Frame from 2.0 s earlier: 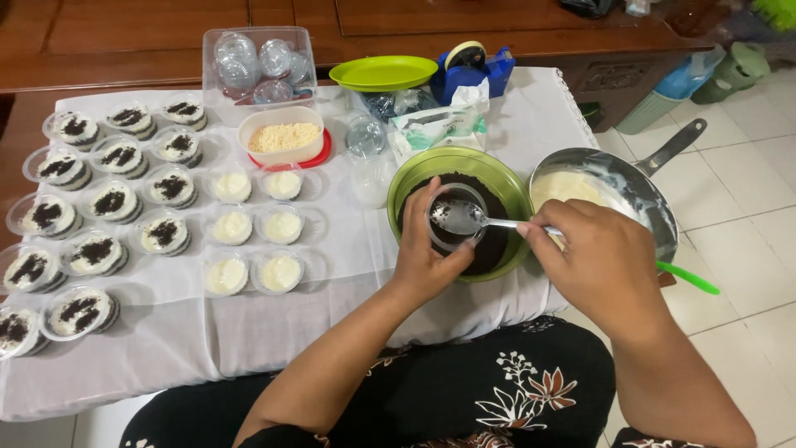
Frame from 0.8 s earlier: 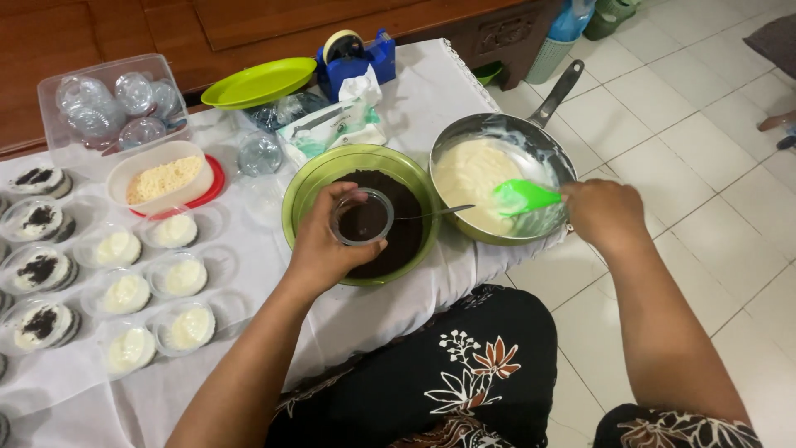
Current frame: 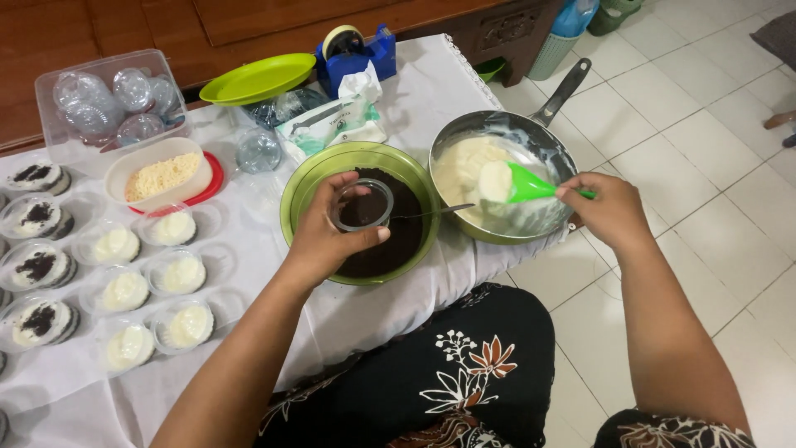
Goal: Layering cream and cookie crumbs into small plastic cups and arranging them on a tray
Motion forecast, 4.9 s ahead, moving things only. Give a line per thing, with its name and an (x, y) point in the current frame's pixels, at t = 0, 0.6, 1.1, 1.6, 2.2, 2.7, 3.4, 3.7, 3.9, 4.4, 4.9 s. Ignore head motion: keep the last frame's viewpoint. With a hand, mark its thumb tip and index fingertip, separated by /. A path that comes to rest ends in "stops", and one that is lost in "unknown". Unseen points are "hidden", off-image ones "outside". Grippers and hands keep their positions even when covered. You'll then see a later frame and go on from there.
small clear plastic cup: (362, 207) (404, 179) (421, 163) (478, 161) (470, 160) (468, 161) (466, 163) (466, 165) (464, 165) (456, 159) (395, 189)
green plastic ladle: (540, 188) (562, 176) (563, 174) (558, 137) (539, 144) (536, 140) (541, 140) (539, 140) (538, 141) (559, 130) (548, 207)
left hand: (388, 234)/(356, 175) (428, 209)/(397, 146) (441, 191)/(414, 138) (489, 194)/(478, 131) (483, 193)/(470, 137) (481, 185)/(458, 138) (480, 193)/(462, 141) (479, 194)/(464, 144) (479, 196)/(462, 141) (468, 181)/(455, 136) (414, 222)/(385, 158)
right hand: (562, 200)/(559, 196) (581, 188)/(583, 184) (583, 188)/(582, 185) (577, 146)/(586, 145) (560, 151)/(567, 148) (558, 146)/(567, 143) (562, 157)/(571, 152) (560, 157)/(569, 153) (562, 157)/(571, 154) (584, 150)/(588, 146) (579, 210)/(584, 207)

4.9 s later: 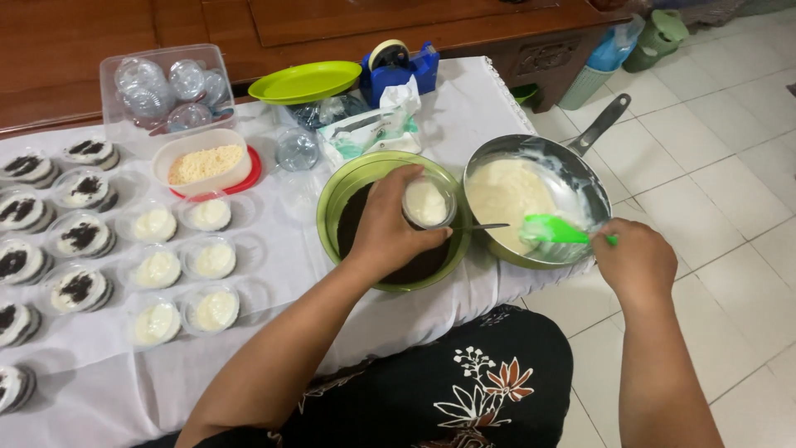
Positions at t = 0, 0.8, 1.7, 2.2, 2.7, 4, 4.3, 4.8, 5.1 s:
small clear plastic cup: (427, 202) (376, 220) (361, 209) (384, 219) (381, 219) (367, 214) (364, 211) (376, 217) (373, 219)
metal spoon: (463, 228) (416, 229) (434, 242) (407, 209) (399, 215) (433, 200) (422, 243) (396, 210) (399, 211)
green plastic ladle: (572, 234) (562, 247) stops
left hand: (441, 235)/(420, 171) (399, 250)/(364, 187) (388, 234)/(345, 182) (401, 249)/(373, 190) (399, 250)/(372, 191) (384, 241)/(353, 188) (388, 238)/(351, 185) (399, 246)/(367, 189) (398, 246)/(365, 190)
right hand: (600, 241)/(605, 239) (483, 218)/(476, 212) (475, 231)/(478, 229) (473, 195)/(480, 199) (469, 202)/(479, 203) (490, 201)/(496, 204) (462, 236)/(466, 233) (455, 203)/(471, 205) (462, 209)/(483, 213)

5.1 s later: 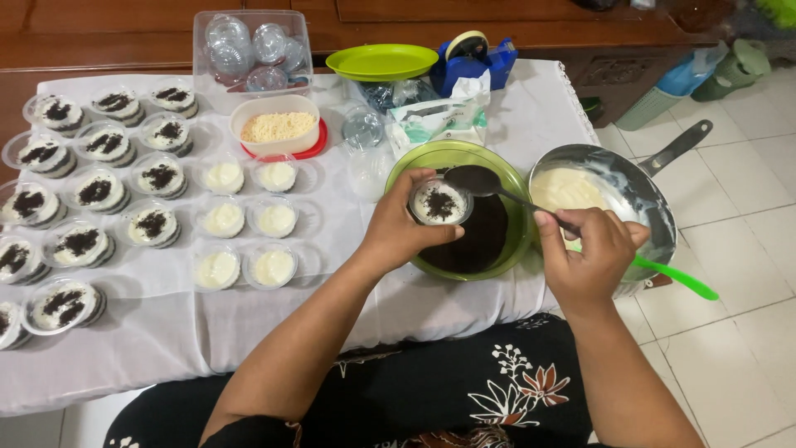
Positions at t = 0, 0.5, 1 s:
small clear plastic cup: (439, 204) (345, 233) (102, 285)
metal spoon: (510, 195) (509, 223) (491, 232)
left hand: (460, 234)/(435, 174) (356, 268)/(332, 200) (142, 303)/(64, 265)
right hand: (536, 208)/(557, 216) (538, 235)/(543, 236) (519, 240)/(531, 238)

